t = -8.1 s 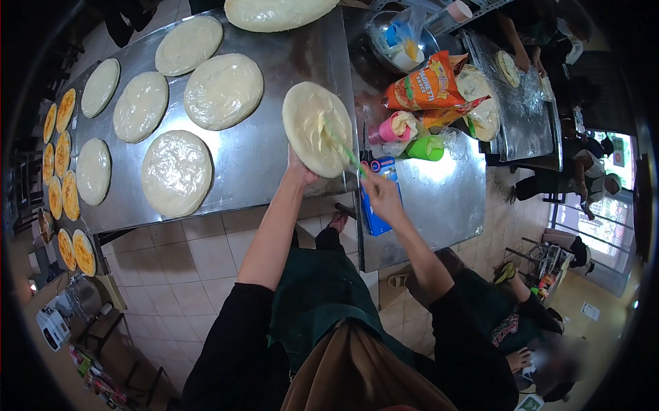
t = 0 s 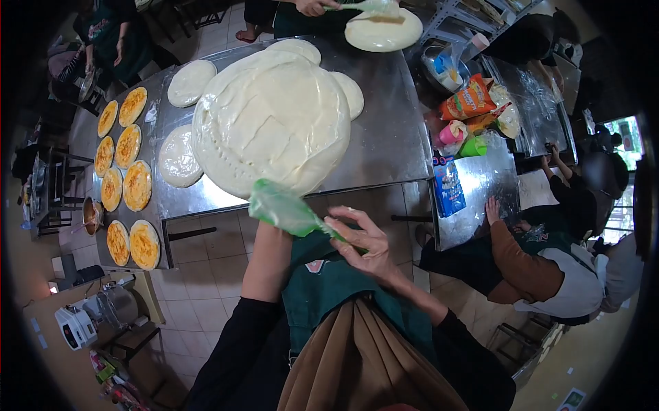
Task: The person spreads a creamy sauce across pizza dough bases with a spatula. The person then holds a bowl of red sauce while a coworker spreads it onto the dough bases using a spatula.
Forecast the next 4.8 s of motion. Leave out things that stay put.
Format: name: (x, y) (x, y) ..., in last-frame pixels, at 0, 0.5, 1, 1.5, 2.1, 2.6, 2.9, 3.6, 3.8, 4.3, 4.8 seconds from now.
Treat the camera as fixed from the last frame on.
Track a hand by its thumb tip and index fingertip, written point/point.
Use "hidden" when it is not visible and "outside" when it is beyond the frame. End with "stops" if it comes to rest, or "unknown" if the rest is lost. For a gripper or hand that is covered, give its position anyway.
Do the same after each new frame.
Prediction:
green spatula: (304, 219) (337, 173) (290, 220) (364, 156) (335, 186) (357, 130) (293, 223) (339, 181) (334, 163) (311, 210) (369, 147)
right hand: (342, 234)/(335, 212) (378, 208)/(374, 184) (355, 224)/(338, 203) (376, 210)/(368, 187) (366, 225)/(358, 204) (359, 188)/(358, 163) (341, 242)/(326, 225) (350, 220)/(345, 201) (359, 200)/(361, 179) (343, 231)/(340, 210) (377, 194)/(377, 167)

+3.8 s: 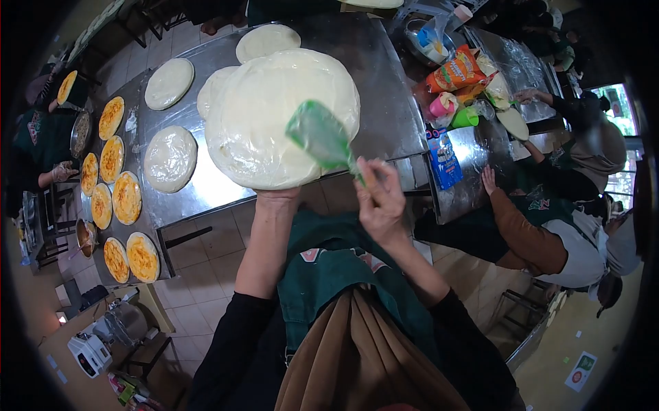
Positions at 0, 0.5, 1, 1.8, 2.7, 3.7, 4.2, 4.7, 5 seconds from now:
round pizza dough base with creamy sauce: hidden hidden hidden (302, 141) (301, 134) (292, 131) (296, 132) (299, 131) (291, 128)
green spatula: (333, 147) (313, 200) (369, 127) (355, 142) (363, 180) (332, 207) (381, 164) (379, 143) (361, 186)
right hand: (362, 183)/(364, 161) (349, 217)/(344, 196) (382, 176)/(380, 148) (387, 189)/(376, 171) (390, 215)/(383, 194) (378, 223)/(371, 204) (392, 209)/(390, 188) (391, 192)/(391, 165) (376, 224)/(374, 203)

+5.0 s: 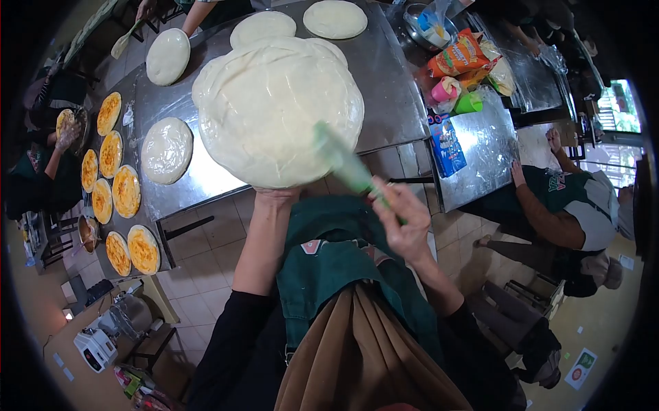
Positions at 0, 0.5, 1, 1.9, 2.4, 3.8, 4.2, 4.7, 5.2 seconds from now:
round pizza dough base with creamy sauce: (280, 113) (276, 104) (282, 97) (340, 104) (365, 109) (365, 84) (368, 91) (382, 98) (381, 119)
green spatula: (353, 172) (328, 204) (341, 164) (330, 163) (415, 83) (402, 125) (396, 146) (414, 134) (447, 110)
left hand: (240, 148)/(270, 116) (241, 144)/(270, 115) (240, 132)/(274, 99) unknown
right hand: (371, 212)/(367, 190) (357, 213)/(352, 192) (368, 195)/(366, 171) (392, 180)/(379, 152) (440, 121)/(431, 102) (443, 130)/(433, 112) (439, 149)/(427, 133) (449, 147)/(439, 131) (461, 137)/(456, 124)

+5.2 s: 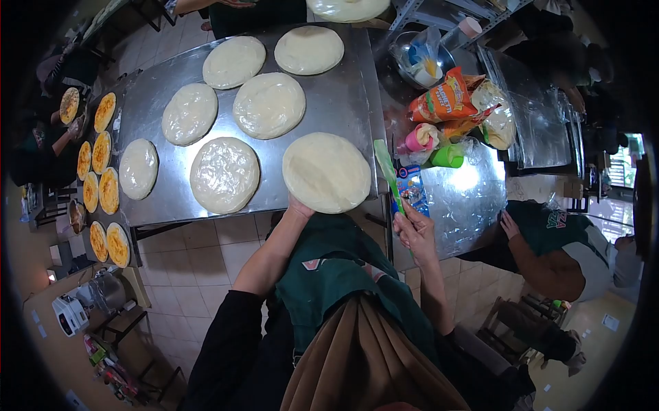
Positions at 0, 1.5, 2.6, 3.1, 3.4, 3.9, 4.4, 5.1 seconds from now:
round pizza dough base with creamy sauce: (326, 173) (326, 158) stops
green spatula: (391, 177) (497, 139) (504, 155) (504, 155) hidden hidden hidden hidden
left hand: (296, 164)/(318, 154) (220, 254)/(226, 250) unknown
right hand: (397, 215)/(398, 196) (510, 153)/(512, 150) (531, 149)/(506, 127) (360, 225)/(358, 216) (309, 241)/(308, 233) (274, 245)/(273, 235) (263, 255)/(259, 236) (150, 280)/(150, 273)

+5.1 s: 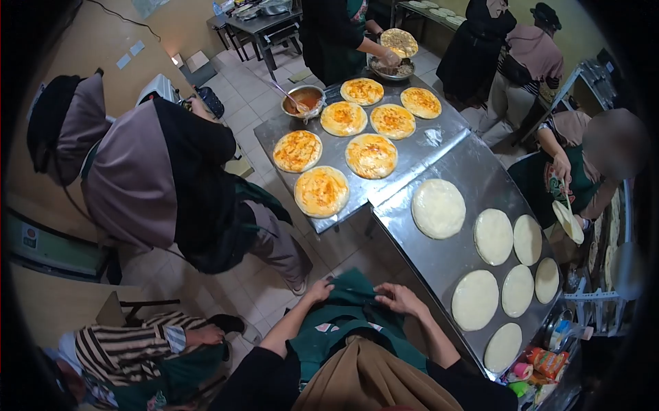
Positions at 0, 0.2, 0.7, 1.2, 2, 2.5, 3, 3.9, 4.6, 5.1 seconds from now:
metal bowl of red sauce: (304, 103) (304, 103) (304, 103) (299, 102) (311, 212) (360, 207) (416, 226) (425, 221) (387, 219) (390, 201)
pink-handled sauce spatula: (288, 96) (288, 96) (288, 96) (284, 94) (294, 237) (345, 236) (443, 241) (460, 243) (464, 210) (435, 212)
left hand: (333, 286)/(329, 286) (286, 287)/(285, 289) (274, 317)/(277, 320) (250, 264)/(255, 269) (290, 187)/(301, 196) (332, 197)/(342, 199) (396, 223)/(401, 223) (407, 214)/(411, 217) (369, 218)/(372, 217) (369, 203)/(376, 202)
right hand: (378, 299)/(378, 290) (347, 205)/(344, 196) (311, 113)/(315, 110) (311, 104)/(314, 103) (333, 187)/(326, 183) (401, 225)/(413, 223) (445, 270)/(451, 262) (471, 269)/(461, 266) (460, 244)/(463, 232) (446, 235)/(446, 223)

